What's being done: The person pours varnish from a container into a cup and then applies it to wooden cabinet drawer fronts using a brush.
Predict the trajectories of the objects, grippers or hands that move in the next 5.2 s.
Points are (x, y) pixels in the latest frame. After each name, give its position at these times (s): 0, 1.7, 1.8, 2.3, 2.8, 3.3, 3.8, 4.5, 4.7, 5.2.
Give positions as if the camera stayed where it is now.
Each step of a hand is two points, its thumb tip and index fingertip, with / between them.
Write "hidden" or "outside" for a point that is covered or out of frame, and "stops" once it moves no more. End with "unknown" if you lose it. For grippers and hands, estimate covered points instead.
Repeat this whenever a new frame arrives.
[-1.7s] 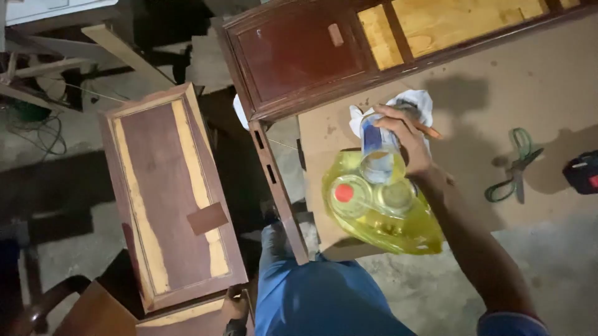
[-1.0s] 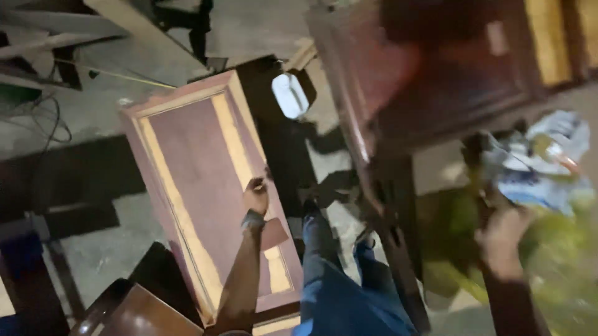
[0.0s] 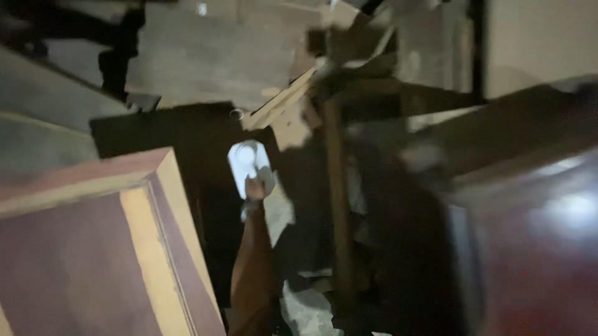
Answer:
white plastic jug: (250, 169) hidden hidden hidden outside outside outside outside outside outside
white screw cap: (246, 154) hidden hidden hidden outside outside outside hidden hidden hidden
right hand: (478, 326)/(488, 321) outside outside (555, 254)/(557, 233) outside outside outside outside outside outside

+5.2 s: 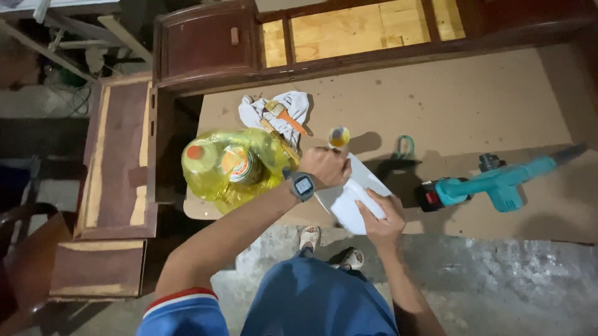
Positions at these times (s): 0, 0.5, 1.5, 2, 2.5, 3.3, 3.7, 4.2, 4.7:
left hand: (350, 164)/(338, 163) (349, 168)/(338, 162) (335, 177)/(336, 163) (339, 178)/(336, 167) (345, 179)/(348, 168) (357, 169)/(345, 160) (355, 170)/(335, 160) (351, 181)/(344, 165) (308, 125)/(295, 113)
right hand: (358, 200)/(368, 191) (363, 193)/(370, 182) (364, 191)/(371, 179) (362, 194)/(368, 182) (364, 195)/(372, 183) (369, 190)/(377, 178) (366, 191)/(375, 178) (365, 195)/(371, 182) (367, 196)/(373, 184)

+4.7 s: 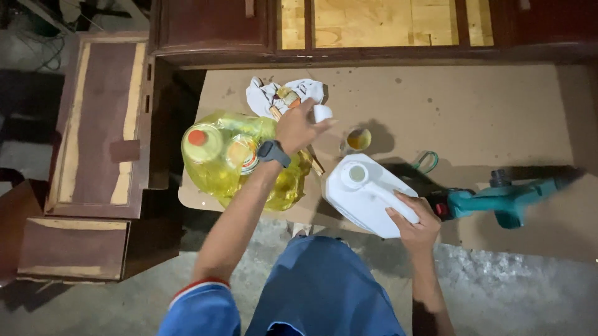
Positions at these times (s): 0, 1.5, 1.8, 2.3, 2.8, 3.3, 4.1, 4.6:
small plastic cup with blue label: (356, 141) (339, 126) (333, 121) (325, 115) stops
white plastic jug: (372, 196) (364, 185) (360, 182) (344, 169) (345, 168) (347, 165) (349, 161) (348, 160)
left hand: (336, 124)/(320, 108) (323, 133)/(335, 109) (317, 127)/(330, 106) (330, 117)/(323, 101) (327, 112)/(320, 97) (324, 116)/(317, 102) (318, 113)/(317, 99) (324, 112)/(317, 101)
right hand: (390, 206)/(399, 196) (371, 183)/(383, 175) (364, 174)/(375, 167) (349, 149)/(357, 135) (346, 140)/(351, 129) (343, 134)/(346, 124) (343, 128)/(347, 118) (342, 126)/(347, 117)

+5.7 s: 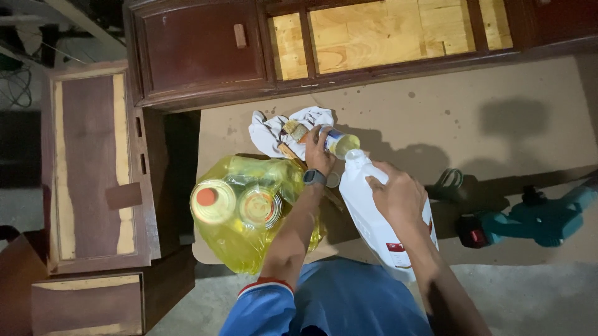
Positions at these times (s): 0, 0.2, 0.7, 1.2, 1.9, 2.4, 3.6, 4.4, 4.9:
small plastic cup with blue label: (340, 144) (347, 149) (372, 164) stops
white plastic jug: (384, 214) (389, 217) (407, 231) (419, 243) (467, 214) (478, 185) (471, 166) (461, 157) (457, 131)
left hand: (333, 143)/(331, 129) (338, 155)/(337, 136) (365, 171)/(363, 154) (378, 175)/(361, 151) (362, 179)/(342, 152) (439, 209)/(423, 181) (431, 190)/(431, 174) (430, 185)/(410, 167) (349, 200)/(326, 202)
right hand: (373, 178)/(375, 164) (384, 191)/(390, 176) (410, 226)/(422, 209) (424, 264)/(434, 249) (502, 222)/(519, 213) (488, 188)/(489, 173) (443, 165)/(434, 160) (462, 158)/(458, 144) (505, 112)/(508, 115)

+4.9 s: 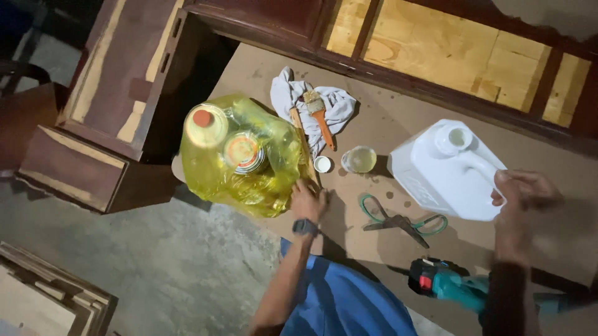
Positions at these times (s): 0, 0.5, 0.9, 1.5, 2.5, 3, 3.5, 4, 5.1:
white screw cap: (322, 164) (322, 164) (321, 165) (322, 200) hidden hidden hidden hidden hidden
wooden stirring stick: (304, 148) (304, 157) (297, 162) (292, 165) (295, 162) stops
left hand: (325, 190)/(304, 182) (314, 194)/(302, 189) (303, 202)/(291, 192) (285, 209)/(281, 197) (438, 165)/(426, 128) (439, 163)/(426, 126) (442, 164)/(425, 128) (439, 164)/(426, 126) (432, 168)/(420, 128)
right hand: (497, 171)/(500, 177) (508, 168)/(507, 172) (318, 201)/(319, 167) (312, 195)/(329, 188) (469, 155)/(454, 128) (438, 142)/(470, 114) (453, 151)/(460, 124) (458, 153)/(456, 130) (431, 128)/(454, 121)

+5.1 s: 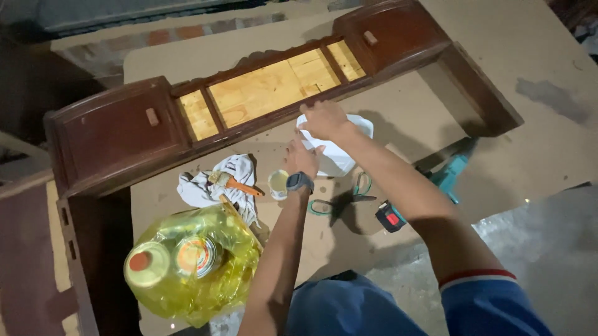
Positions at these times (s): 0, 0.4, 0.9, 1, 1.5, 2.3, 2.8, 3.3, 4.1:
right hand: (299, 124)/(307, 111) (298, 118)/(306, 121) (291, 118)/(312, 123) (296, 123)/(309, 97) (295, 112)/(322, 101) (300, 118)/(314, 113) (299, 118)/(310, 110) (301, 112)/(311, 115) (294, 119)/(306, 111)

